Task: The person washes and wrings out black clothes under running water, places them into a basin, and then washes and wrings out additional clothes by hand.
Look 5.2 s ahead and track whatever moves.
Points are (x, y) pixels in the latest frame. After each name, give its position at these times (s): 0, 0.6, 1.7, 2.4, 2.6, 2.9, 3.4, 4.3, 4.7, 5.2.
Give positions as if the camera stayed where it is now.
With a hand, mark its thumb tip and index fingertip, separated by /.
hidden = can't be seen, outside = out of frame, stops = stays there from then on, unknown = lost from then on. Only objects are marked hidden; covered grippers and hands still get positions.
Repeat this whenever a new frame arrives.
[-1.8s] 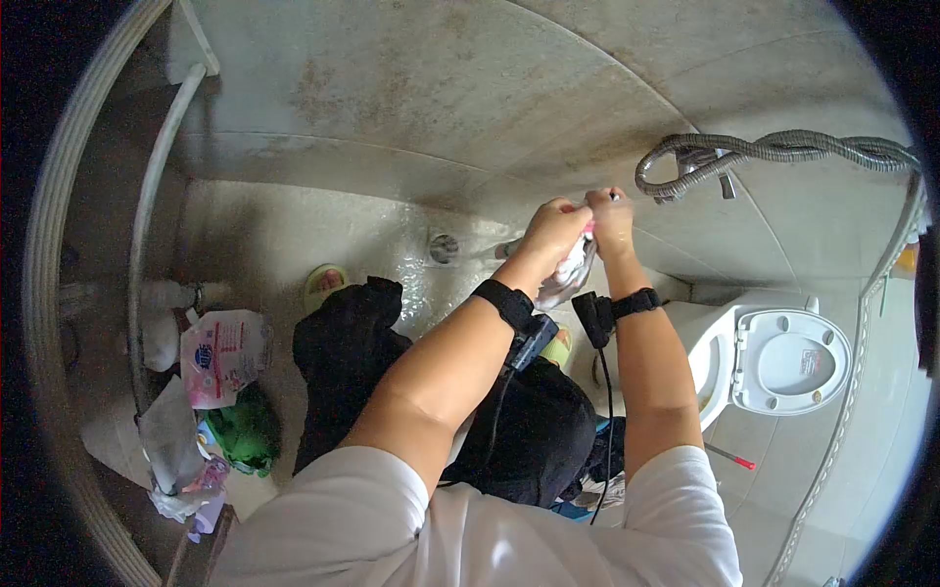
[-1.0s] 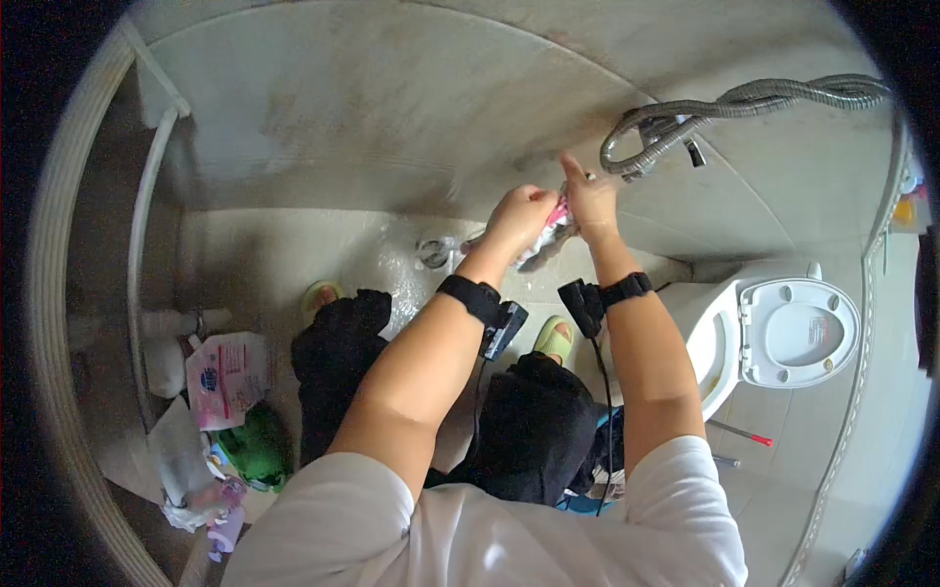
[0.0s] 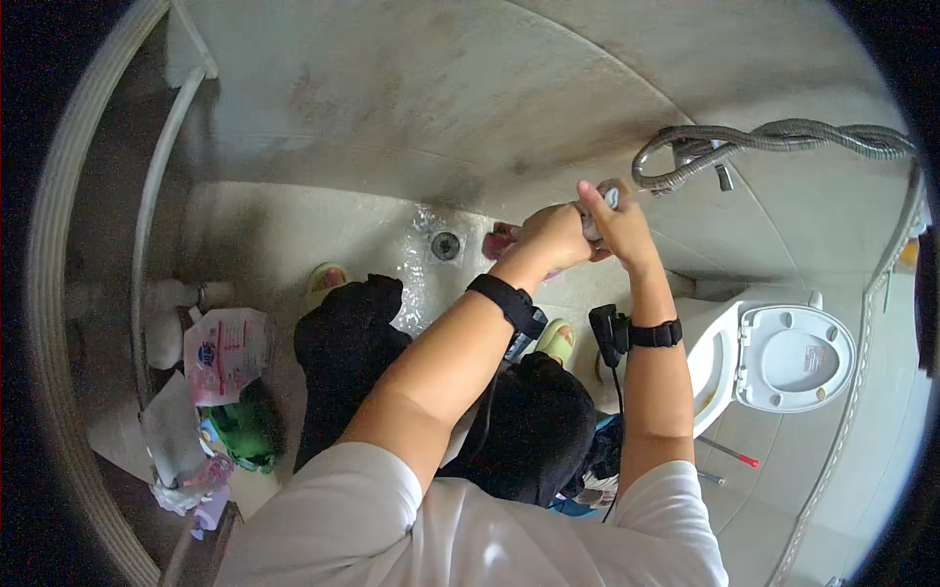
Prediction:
pink and white clothes bundle: (585, 225) (581, 213) (543, 237) (558, 226) (562, 225) (581, 228) (566, 218) (551, 218) (565, 221) (581, 221)
left hand: (601, 250)/(583, 221) (578, 188)/(571, 174) (549, 158)/(561, 190) (565, 176)/(566, 176) (564, 177)/(573, 189) (580, 188)/(586, 196) (543, 168)/(577, 195) (555, 186)/(556, 203) (562, 191)/(564, 191) (556, 187)/(566, 208)
right hand: (583, 183)/(593, 198) (618, 184)/(625, 174) (535, 205)/(548, 207) (566, 203)/(574, 198) (544, 193)/(558, 203) (599, 163)/(604, 177) (554, 219)/(575, 220) (554, 215)/(567, 222) (576, 166)/(578, 176) (613, 186)/(613, 200)

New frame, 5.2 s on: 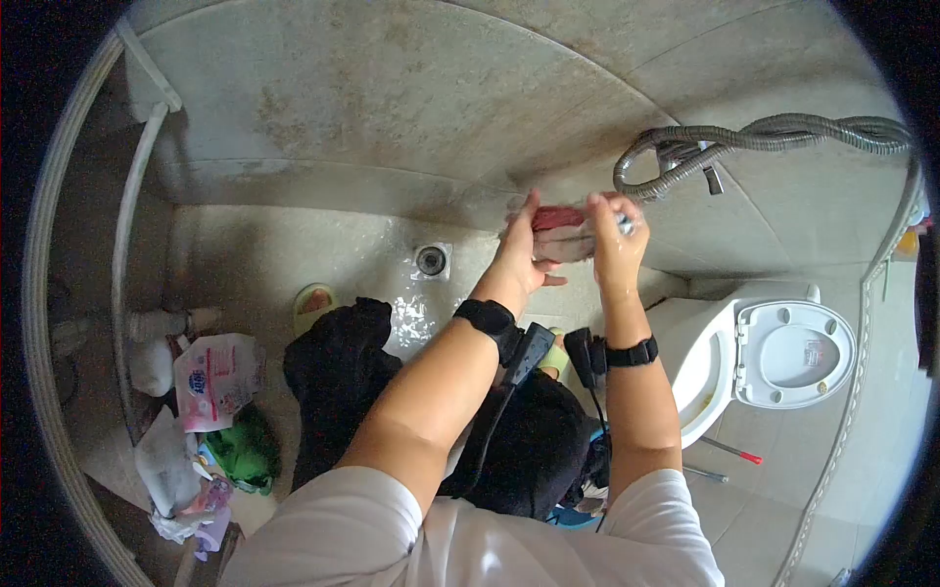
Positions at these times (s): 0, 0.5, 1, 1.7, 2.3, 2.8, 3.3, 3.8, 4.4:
pink and white clothes bundle: (562, 233) (572, 245) (558, 256) (549, 248) (567, 252) (552, 241) (569, 233) (555, 234) (563, 231)
left hand: (535, 199)/(548, 219) (541, 204)/(561, 209) (560, 216)/(570, 224) (543, 193)/(555, 204) (576, 213)/(575, 211) (551, 197)/(561, 207) (582, 226)/(567, 205) (544, 184)/(561, 206) (556, 211)/(542, 206)
right hand: (593, 196)/(594, 210) (640, 195)/(631, 203) (587, 204)/(559, 195) (569, 205)/(564, 211) (593, 216)/(566, 209) (552, 218)/(555, 218) (575, 209)/(550, 200) (551, 240)/(561, 225) (573, 198)/(564, 196)

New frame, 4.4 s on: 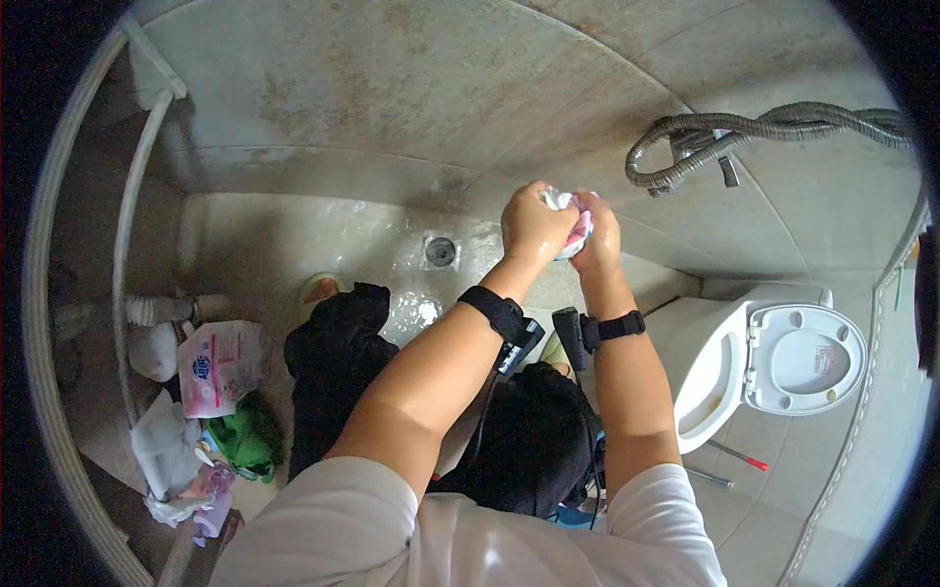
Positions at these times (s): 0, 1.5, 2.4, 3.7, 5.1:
pink and white clothes bundle: (573, 223) (585, 218) (587, 203) (577, 219) (580, 218)
left hand: (566, 202)/(552, 196) (581, 188)/(581, 194) (583, 175)/(583, 180) (601, 210)/(560, 180) (574, 184)/(585, 200)
right hand: (585, 189)/(575, 187) (608, 211)/(627, 191) (593, 198)/(605, 189) (604, 191)/(601, 190) (602, 210)/(609, 189)

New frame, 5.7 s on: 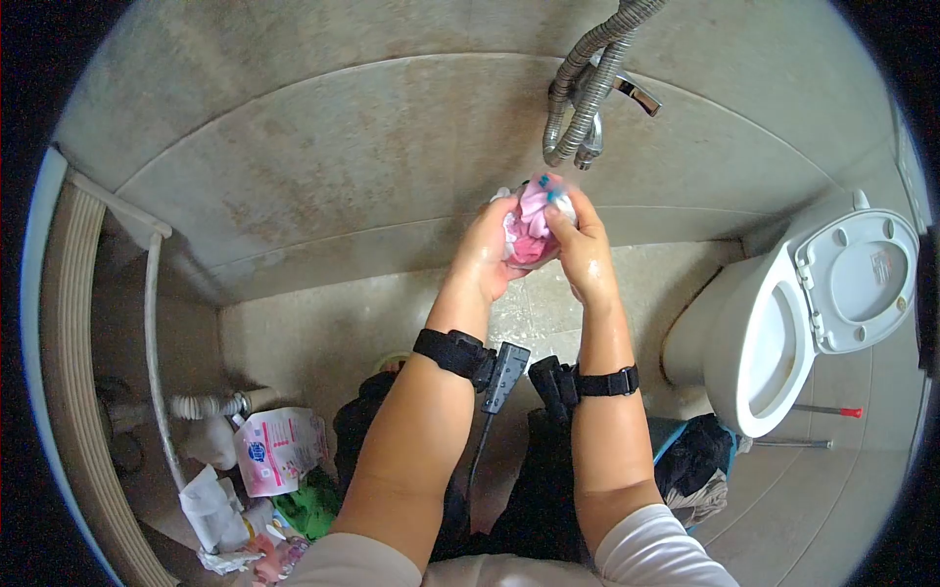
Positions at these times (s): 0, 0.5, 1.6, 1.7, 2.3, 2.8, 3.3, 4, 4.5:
pink and white clothes bundle: (532, 223) (532, 225) (537, 219) (530, 220) (504, 224) (550, 216) (532, 207) (540, 218) (554, 242)
chrome faucet lever: (640, 97) (640, 97) (640, 97) (640, 97) (640, 97) (640, 97) (640, 97) (640, 97) (592, 100)
left hand: (512, 193)/(537, 201) (516, 192)/(532, 197) (526, 217)/(518, 220) (525, 218)/(513, 216) (473, 176)/(519, 187) (531, 206)/(513, 195) (493, 173)/(512, 173) (501, 195)/(532, 190) (506, 203)/(538, 201)
right hand: (546, 208)/(547, 181) (540, 206)/(545, 174) (547, 197)/(530, 206) (529, 194)/(508, 204) (487, 215)/(491, 198) (559, 181)/(535, 192) (559, 176)/(541, 166) (546, 195)/(570, 160) (564, 135)/(609, 69)

